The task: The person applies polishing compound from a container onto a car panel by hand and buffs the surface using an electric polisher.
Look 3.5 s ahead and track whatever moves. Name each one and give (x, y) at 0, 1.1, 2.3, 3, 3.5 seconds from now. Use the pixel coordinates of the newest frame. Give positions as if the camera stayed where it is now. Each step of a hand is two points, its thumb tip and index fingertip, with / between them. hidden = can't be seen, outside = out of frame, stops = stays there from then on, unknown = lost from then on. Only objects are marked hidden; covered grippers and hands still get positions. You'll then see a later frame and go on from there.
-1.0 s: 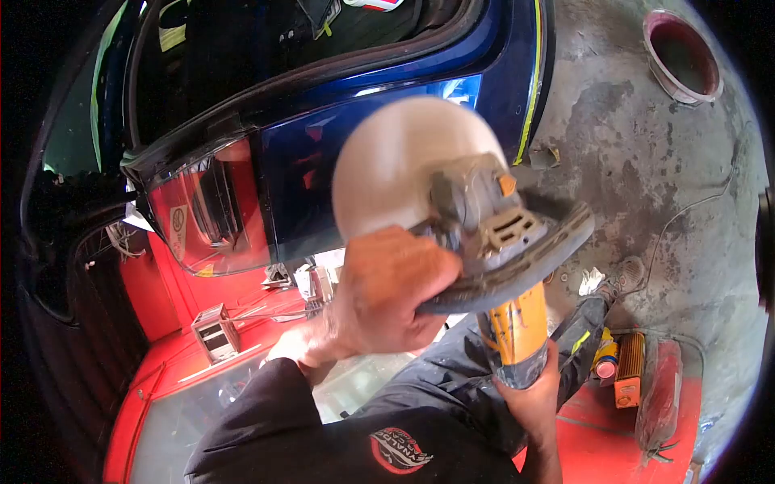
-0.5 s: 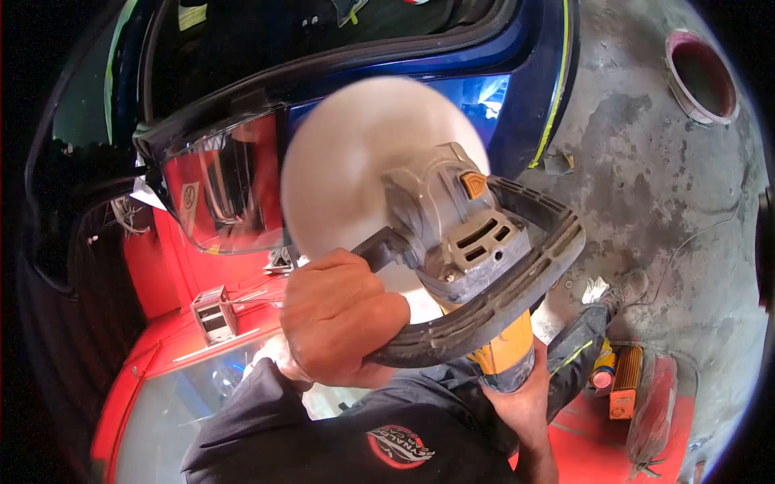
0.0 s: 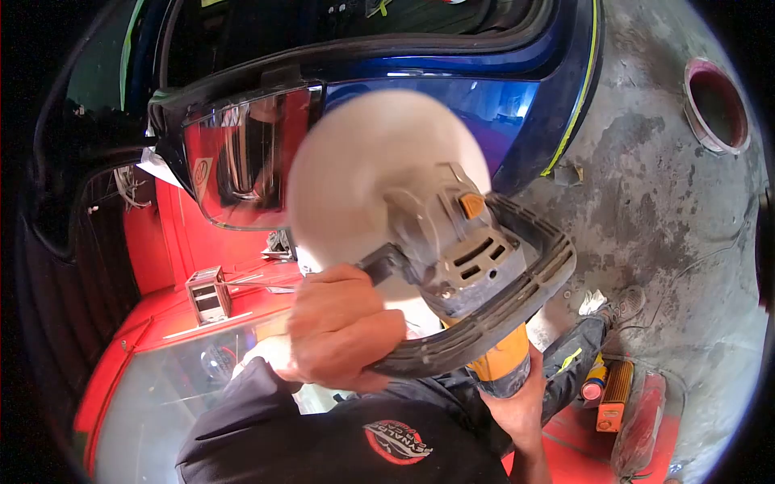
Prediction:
yellow and grey electric polisher with white pad: (451, 246) (483, 243) (555, 207) (563, 209) (542, 212)
left hand: (399, 332)/(401, 325) (438, 319)/(453, 305) (534, 246)/(544, 231) (537, 249)/(545, 232) (502, 259)/(517, 235)
right hand: (473, 381)/(521, 335) (488, 386)/(530, 346) (526, 362)/(567, 329) (538, 376)/(585, 338) (525, 380)/(570, 347)

